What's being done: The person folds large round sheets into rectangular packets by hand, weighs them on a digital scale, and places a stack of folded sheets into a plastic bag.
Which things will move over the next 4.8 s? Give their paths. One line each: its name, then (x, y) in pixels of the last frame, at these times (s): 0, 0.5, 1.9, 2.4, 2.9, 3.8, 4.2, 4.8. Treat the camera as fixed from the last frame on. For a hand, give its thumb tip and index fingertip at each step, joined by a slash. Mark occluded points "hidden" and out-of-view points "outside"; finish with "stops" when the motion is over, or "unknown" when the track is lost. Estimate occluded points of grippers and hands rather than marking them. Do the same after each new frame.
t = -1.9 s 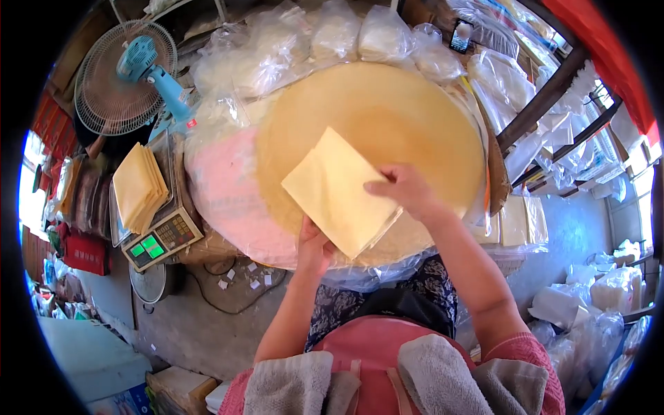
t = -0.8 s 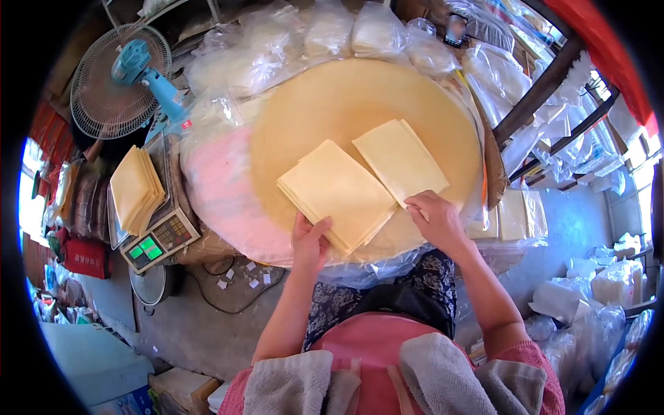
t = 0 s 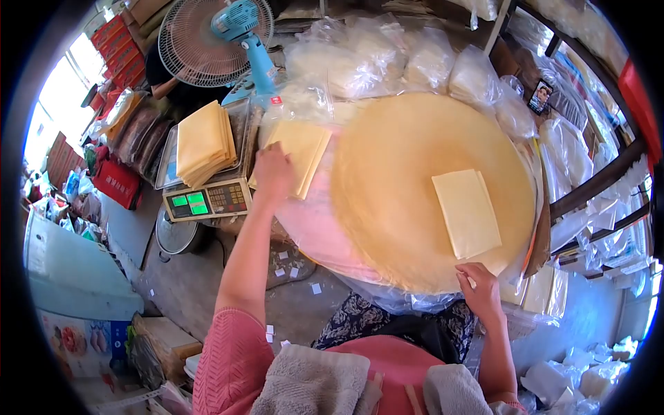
folded yellow sheet packet: (467, 214) (467, 214) (394, 219) (197, 119) (200, 138) (203, 141) (203, 139) (214, 136)
left hand: (289, 158)/(281, 152) (285, 163)/(271, 153) (384, 235)/(383, 218) (187, 132)/(186, 120) (167, 144)/(161, 144) (186, 144)/(183, 152) (182, 142)/(173, 146) (180, 135)/(185, 137)
right hand: (462, 275)/(461, 268) (459, 274)/(457, 266) (419, 243)/(421, 228) (449, 239)/(451, 222) stops

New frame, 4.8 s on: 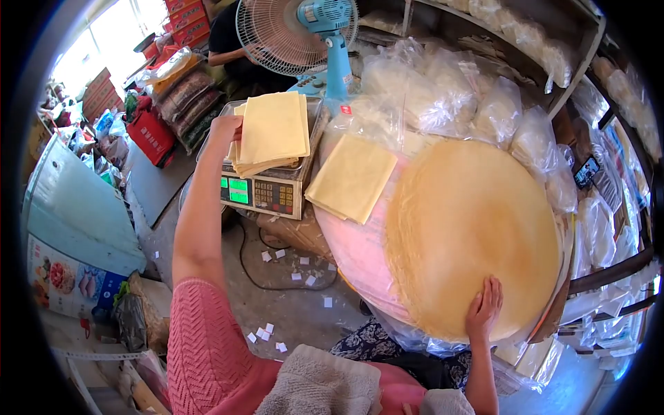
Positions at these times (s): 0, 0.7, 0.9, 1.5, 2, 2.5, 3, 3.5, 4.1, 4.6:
folded yellow sheet packet: (274, 127) (254, 126) (205, 83) (265, 127) stops
creased yellow sheet: hidden hidden hidden hidden hidden (363, 174) (472, 277) (497, 305) stops
left hand: (241, 116)/(246, 120) (206, 123)/(203, 120) (198, 90)/(199, 74) (338, 166)/(342, 158) (340, 176)/(334, 157) (343, 179)/(333, 170) (454, 279)/(453, 249) (483, 349)/(490, 292) (477, 302)/(474, 280) (474, 309)/(472, 301)

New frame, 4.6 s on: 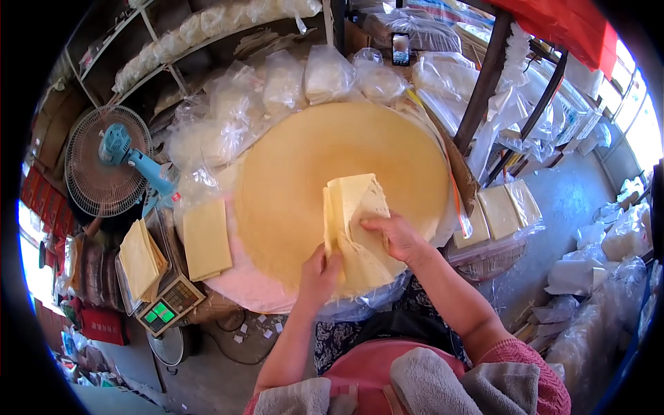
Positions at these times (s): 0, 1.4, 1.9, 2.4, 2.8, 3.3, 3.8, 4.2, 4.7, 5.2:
creased yellow sheet: (358, 228) (341, 227) (338, 225) (329, 221) (333, 220) (338, 229) (362, 281) (410, 225) (298, 239) (190, 256)
torn piece of yellow sheet: hidden hidden hidden hidden hidden hidden hidden (217, 248) (201, 240) (201, 240)
left hand: (340, 254)/(339, 248) (312, 279)/(304, 244) (280, 264)/(289, 246) (278, 224)/(268, 214) (323, 246)/(321, 220) (320, 235)/(320, 233) (313, 272)/(314, 270) (185, 223)/(190, 223) (275, 273)/(266, 242) (181, 269)/(162, 245)
right hand: (364, 220)/(355, 214) (373, 273)/(362, 236) (389, 261)/(367, 239) (382, 212)/(387, 206) (371, 218)/(369, 198) (346, 234)/(345, 230) (327, 268)/(333, 265) (396, 188)/(389, 199) (288, 215)/(290, 220) (257, 240)/(254, 228)

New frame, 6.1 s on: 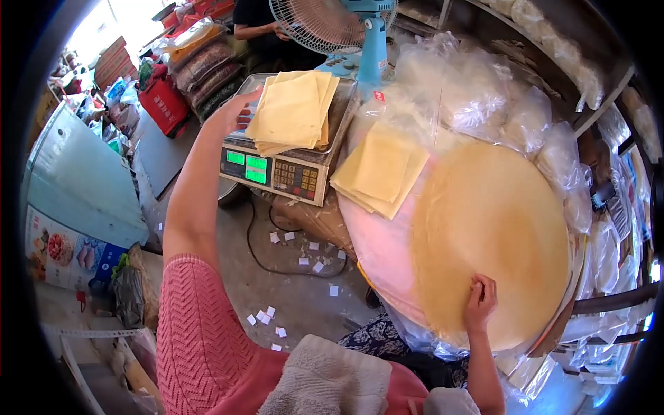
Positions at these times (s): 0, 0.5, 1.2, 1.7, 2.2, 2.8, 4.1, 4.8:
thick stack of folded yellow sheets: (292, 116) (291, 110) (516, 284) (511, 286) (515, 287) (532, 293) (532, 308) (516, 308)
left hand: (259, 89)/(254, 106) (270, 103)/(277, 103) (520, 278)/(512, 268) (506, 286)/(501, 267) (517, 294)/(514, 271) (527, 294)/(527, 247) (527, 319)/(531, 298) (500, 322)/(507, 300)
right hand: (480, 283)/(478, 278) (482, 288)/(483, 281) (536, 312)/(524, 303) (531, 305)/(528, 306) (537, 297)/(531, 298) (559, 302)/(557, 298) (558, 323)/(565, 303) (529, 325)/(530, 322)

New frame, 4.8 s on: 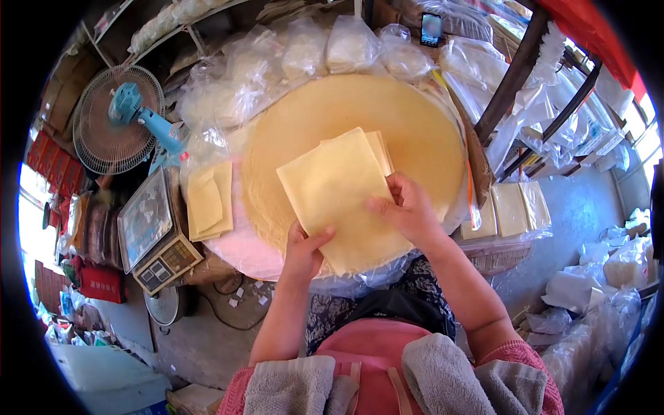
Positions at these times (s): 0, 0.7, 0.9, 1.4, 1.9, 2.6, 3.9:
thick stack of folded yellow sheets: (345, 200) (347, 199) (352, 204) (349, 209) (357, 210) (369, 233) (360, 176)
left hand: (331, 227)/(327, 204) (310, 189)/(315, 177) (296, 177)/(309, 168) (280, 185)/(292, 177) (291, 189)/(301, 193) (327, 234)/(323, 227) (315, 176)/(310, 159)
right hand: (367, 202)/(380, 196) (377, 184)/(367, 181) (382, 182)/(367, 188) (380, 206)/(366, 209) (389, 205)/(381, 214) (400, 221)/(406, 217) (398, 159)/(399, 139)

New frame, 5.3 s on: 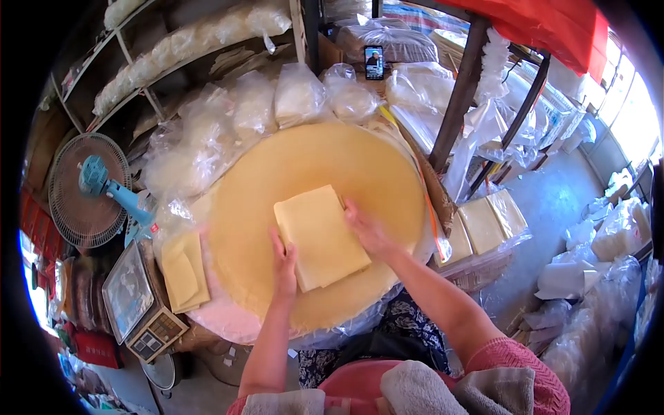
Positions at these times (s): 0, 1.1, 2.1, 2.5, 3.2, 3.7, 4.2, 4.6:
clear plastic bag: hidden (412, 119) (415, 93) (259, 226) (237, 280) (293, 308) (320, 326) (285, 300)
left hand: (296, 244)/(277, 228) (289, 253)/(284, 239) (288, 253)/(282, 239) (271, 251)/(275, 242) (235, 275)/(217, 282) (307, 299)/(304, 311) (273, 290)/(278, 303) (252, 281)/(251, 277)
right hand: (343, 218)/(345, 201) (414, 125)/(418, 121) (419, 71)/(417, 69) (304, 247)/(284, 221) (277, 286)/(290, 287) (306, 307)/(318, 306) (302, 272)/(303, 290) (309, 266)/(315, 280)

